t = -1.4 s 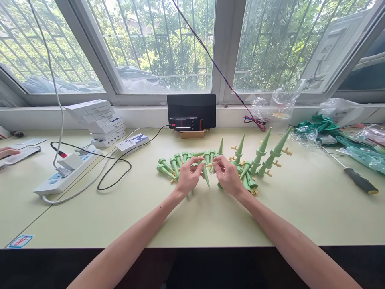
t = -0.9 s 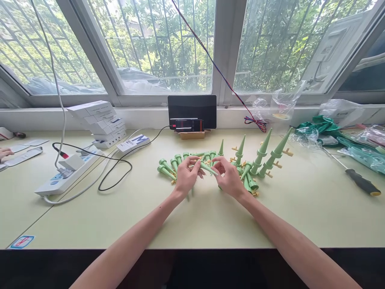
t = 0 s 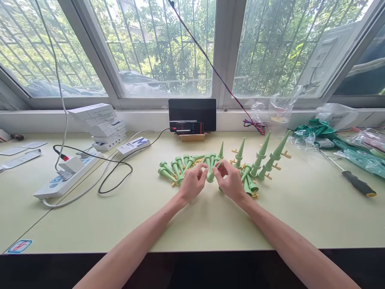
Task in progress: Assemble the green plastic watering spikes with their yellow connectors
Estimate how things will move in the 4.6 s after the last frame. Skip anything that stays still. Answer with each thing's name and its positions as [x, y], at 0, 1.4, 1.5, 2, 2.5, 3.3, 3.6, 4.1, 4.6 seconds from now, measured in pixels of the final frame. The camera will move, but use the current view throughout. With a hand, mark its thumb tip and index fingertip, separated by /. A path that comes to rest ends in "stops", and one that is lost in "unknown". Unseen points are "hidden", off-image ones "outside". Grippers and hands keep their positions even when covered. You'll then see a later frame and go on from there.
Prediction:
green watering spike with yellow connector: [210, 170] [245, 130] [245, 130] [244, 136] stops
left hand: [208, 170]/[209, 172] [210, 174]/[209, 177] [210, 174]/[210, 177] [210, 174]/[210, 177] [210, 174]/[210, 178] [210, 175]/[210, 178] [210, 175]/[210, 179] [209, 175]/[209, 180] [214, 180]/[213, 186]
right hand: [214, 168]/[215, 171] [245, 119]/[246, 122] [245, 120]/[246, 123] [246, 126]/[245, 128] [243, 132]/[242, 135] [243, 131]/[243, 131] [243, 123]/[244, 117] [213, 163]/[216, 170] [214, 168]/[214, 172]

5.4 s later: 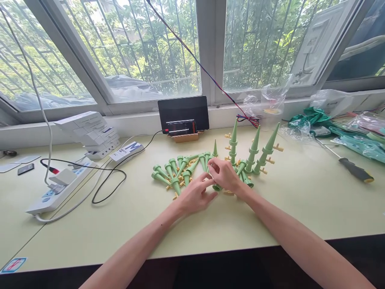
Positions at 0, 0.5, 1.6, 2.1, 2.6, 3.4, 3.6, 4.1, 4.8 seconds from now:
green watering spike: [217, 185] [213, 186] [210, 183] [206, 180] [202, 170] [205, 168] [205, 170] [204, 169] [196, 165]
left hand: [216, 194]/[222, 186] [215, 194]/[218, 188] [213, 189]/[211, 187] [209, 183]/[210, 183] [202, 169]/[201, 170] [208, 179]/[203, 171] [208, 181]/[203, 172] [209, 180]/[204, 171] [203, 173]/[201, 167]
right hand: [210, 167]/[209, 170] [209, 167]/[208, 170] [208, 170]/[208, 176] [208, 167]/[208, 172] [206, 166]/[204, 162] [206, 167]/[210, 151] [206, 169]/[208, 154] [205, 168]/[206, 156] [214, 159]/[211, 156]

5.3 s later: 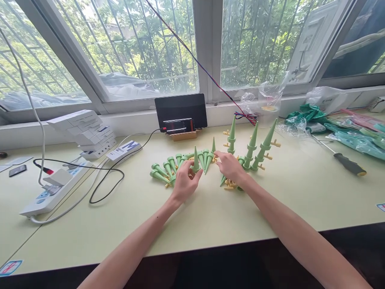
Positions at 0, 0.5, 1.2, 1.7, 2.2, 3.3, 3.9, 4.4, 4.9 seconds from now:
small yellow connector: hidden hidden hidden [225, 186] [206, 175] [201, 165] [199, 167] [198, 168] [198, 170]
left hand: [203, 170]/[201, 166] [205, 171]/[201, 169] [207, 174]/[203, 171] [208, 175]/[204, 172] [208, 174]/[203, 171] [201, 167]/[201, 169] [194, 163]/[197, 172] stops
right hand: [217, 162]/[212, 156] [216, 158]/[218, 163] [224, 185]/[229, 183] [232, 186]/[232, 187] [212, 180]/[215, 184] [202, 166]/[203, 171] [201, 170]/[198, 170] [199, 172]/[198, 170] [197, 174]/[198, 167]

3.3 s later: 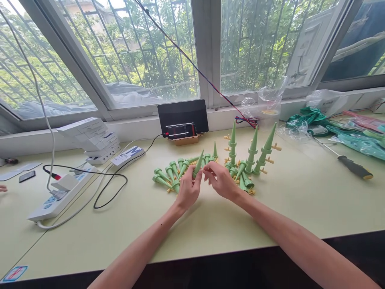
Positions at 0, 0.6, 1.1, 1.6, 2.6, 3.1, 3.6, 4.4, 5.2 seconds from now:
left hand: [203, 171]/[203, 173] [196, 167]/[199, 176] [197, 168]/[199, 177] [197, 168]/[199, 177] [198, 168]/[201, 175] [198, 168]/[199, 179] [198, 169]/[197, 180] [204, 172]/[206, 172] [206, 172]/[204, 170]
right hand: [204, 170]/[205, 175] [203, 174]/[200, 174] [201, 176]/[200, 174] [199, 178]/[200, 171] [199, 180]/[202, 171] [200, 178]/[202, 171] [200, 178]/[202, 171] [206, 169]/[208, 169] [207, 167]/[207, 170]

